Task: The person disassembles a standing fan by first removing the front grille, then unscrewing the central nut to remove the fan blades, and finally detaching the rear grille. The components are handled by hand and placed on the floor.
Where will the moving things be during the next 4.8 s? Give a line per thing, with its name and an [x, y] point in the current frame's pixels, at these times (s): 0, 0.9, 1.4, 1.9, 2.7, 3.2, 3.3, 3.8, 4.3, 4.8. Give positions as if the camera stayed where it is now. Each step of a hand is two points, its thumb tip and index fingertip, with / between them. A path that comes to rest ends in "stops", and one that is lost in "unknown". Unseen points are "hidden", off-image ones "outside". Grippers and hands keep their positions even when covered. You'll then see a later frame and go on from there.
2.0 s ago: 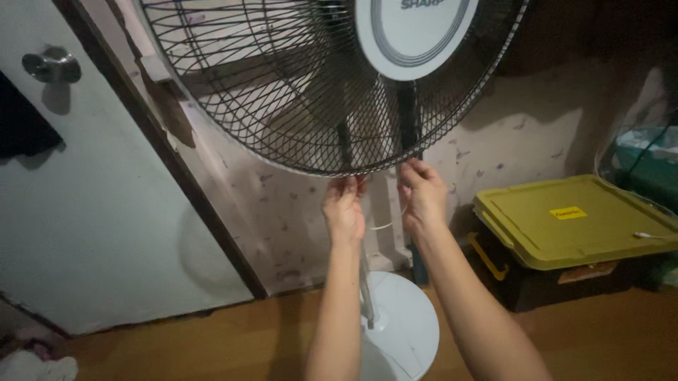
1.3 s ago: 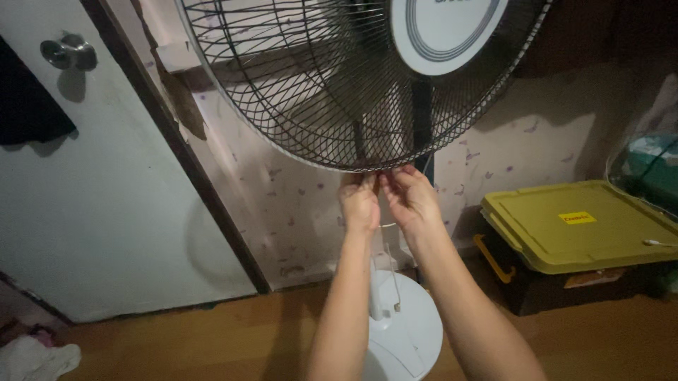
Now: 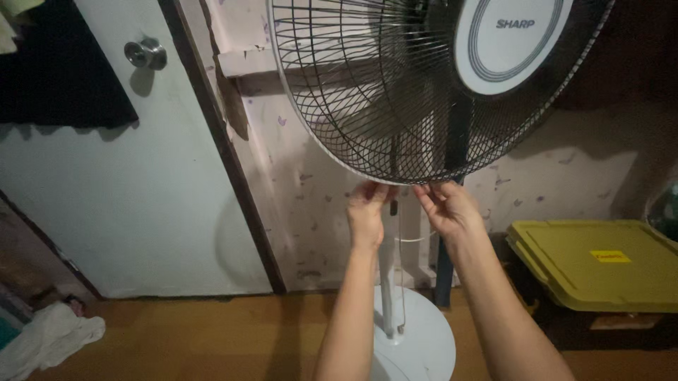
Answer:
front wire fan grille with white Sharp badge: [477, 48] [448, 64] [431, 62] [427, 59] [435, 44] [430, 53] [427, 54] [421, 51] [379, 74] [403, 51]
left hand: [386, 184]/[386, 177] [411, 184]/[409, 172] [422, 182]/[412, 174] [424, 178]/[415, 171] [423, 186]/[410, 175] [423, 188]/[411, 178] [424, 187]/[412, 178] [427, 185]/[414, 168] [421, 177]/[410, 167] [423, 175]/[413, 164]
right hand: [435, 184]/[434, 179] [437, 185]/[436, 176] [439, 179]/[440, 167] [441, 177]/[441, 161] [444, 181]/[443, 162] [443, 171]/[444, 162] [444, 171]/[445, 164] [451, 167]/[447, 156] [439, 169]/[442, 158] [438, 172]/[443, 161]

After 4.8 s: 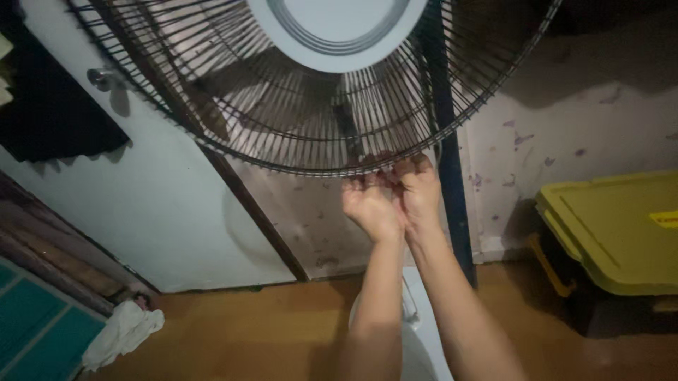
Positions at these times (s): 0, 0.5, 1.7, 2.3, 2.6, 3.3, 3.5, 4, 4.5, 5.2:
front wire fan grille with white Sharp badge: [334, 32] [363, 27] [382, 31] [369, 15] [362, 14] outside outside outside outside outside
left hand: [377, 171]/[365, 160] [360, 184]/[349, 170] [366, 184]/[361, 176] [375, 185]/[367, 178] [371, 181]/[366, 176] [369, 180]/[372, 178] [368, 178]/[371, 176] [378, 185]/[372, 184] [374, 178]/[373, 193] [364, 185]/[355, 183]
right hand: [397, 165]/[404, 152] [403, 170]/[399, 147] [404, 181]/[407, 176] [411, 170]/[412, 169] [427, 175]/[416, 175] [424, 162]/[426, 169] [429, 163]/[428, 166] [432, 170]/[419, 172] [434, 154]/[424, 175] [436, 167]/[416, 168]

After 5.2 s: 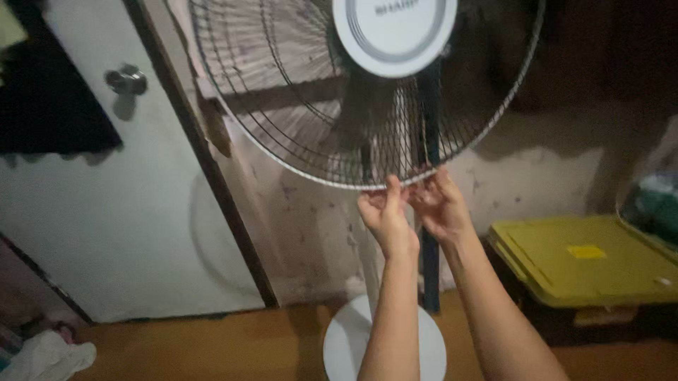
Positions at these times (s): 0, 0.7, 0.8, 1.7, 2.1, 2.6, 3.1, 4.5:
front wire fan grille with white Sharp badge: [383, 32] outside outside [401, 4] [392, 15] [381, 22] outside outside
left hand: [392, 178]/[379, 181] [380, 173]/[391, 160] [380, 175]/[388, 160] [382, 170]/[384, 165] [372, 168]/[380, 163] [399, 181]/[395, 166] [378, 162]/[386, 155] [213, 72]/[220, 65]
right hand: [444, 168]/[426, 171] [450, 154]/[439, 164] [453, 158]/[439, 169] [452, 160]/[432, 163] [447, 158]/[426, 167] [446, 159]/[434, 173] [456, 152]/[435, 161] [462, 157]/[447, 158]

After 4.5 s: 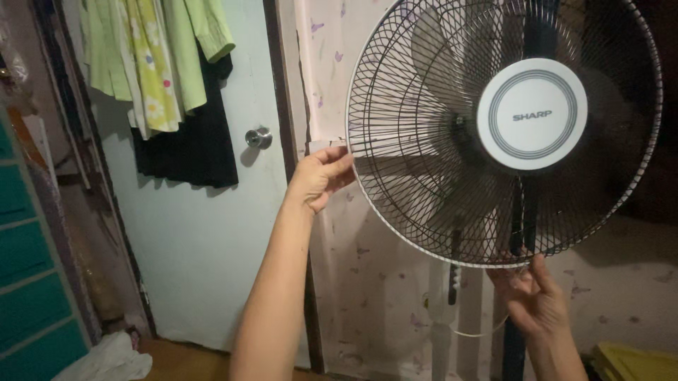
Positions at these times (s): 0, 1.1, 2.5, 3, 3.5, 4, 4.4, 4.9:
front wire fan grille with white Sharp badge: [522, 116] [521, 118] [480, 134] [469, 145] [473, 145] [491, 147] [491, 143] [506, 141]
left hand: [347, 157]/[350, 153] [342, 126]/[350, 127] [356, 185]/[360, 182] [386, 241]/[386, 234] [391, 256]/[386, 251] [432, 266]/[424, 257] [462, 271]/[457, 266] [501, 271]/[494, 258]
right hand: [538, 256]/[522, 254] [535, 258]/[524, 259] [677, 90]/[650, 94] [662, 99]/[651, 104] [648, 100]/[635, 106] [532, 270]/[527, 257] [527, 266]/[519, 254] [530, 269]/[525, 257]

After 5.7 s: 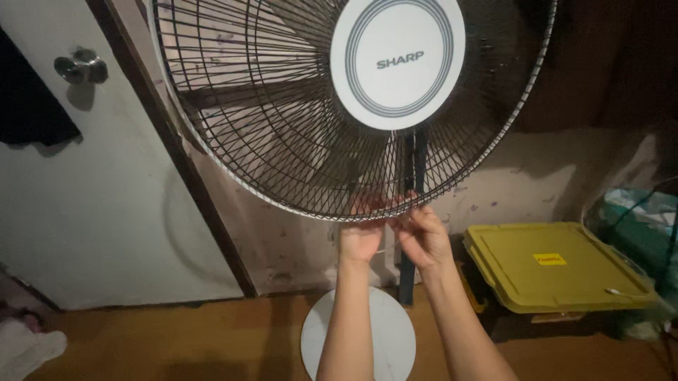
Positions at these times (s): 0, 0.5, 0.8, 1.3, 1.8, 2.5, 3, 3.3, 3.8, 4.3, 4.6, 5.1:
front wire fan grille with white Sharp badge: [388, 61] [386, 55] [388, 52] [387, 51] [386, 53] [385, 57] [385, 56] [377, 38] [361, 38] [372, 21] outside outside
left hand: [353, 202]/[366, 189] [380, 194]/[376, 173] [377, 195]/[374, 175] [374, 207]/[373, 190] [364, 198]/[370, 188] [366, 197]/[368, 179] [375, 185]/[367, 170] [376, 183]/[368, 169] [372, 187]/[370, 172] [352, 174]/[364, 163] [365, 170]/[366, 160] [355, 154]/[353, 141]
right hand: [417, 209]/[409, 193] [417, 208]/[413, 195] [417, 208]/[412, 196] [415, 208]/[410, 193] [411, 208]/[409, 192] [405, 212]/[407, 196] [403, 213]/[408, 198] [411, 214]/[414, 202] [419, 203]/[425, 183] [422, 193]/[429, 169] [430, 187]/[438, 156] [444, 183]/[455, 152]

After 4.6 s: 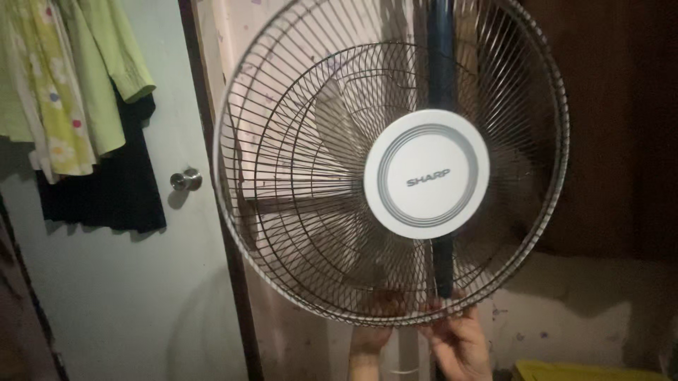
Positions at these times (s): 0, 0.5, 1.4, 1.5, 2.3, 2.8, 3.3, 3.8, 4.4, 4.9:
front wire fan grille with white Sharp badge: [418, 169] [425, 167] [548, 209] [582, 200] outside outside outside outside outside outside
left hand: [391, 298]/[393, 289] [382, 281]/[382, 270] [385, 315]/[380, 292] [426, 321]/[434, 302] [549, 329]/[587, 341] outside outside outside outside outside
right hand: [451, 319]/[457, 290] [464, 316]/[472, 288] [610, 379]/[631, 342] outside/[658, 353] outside outside outside outside outside outside

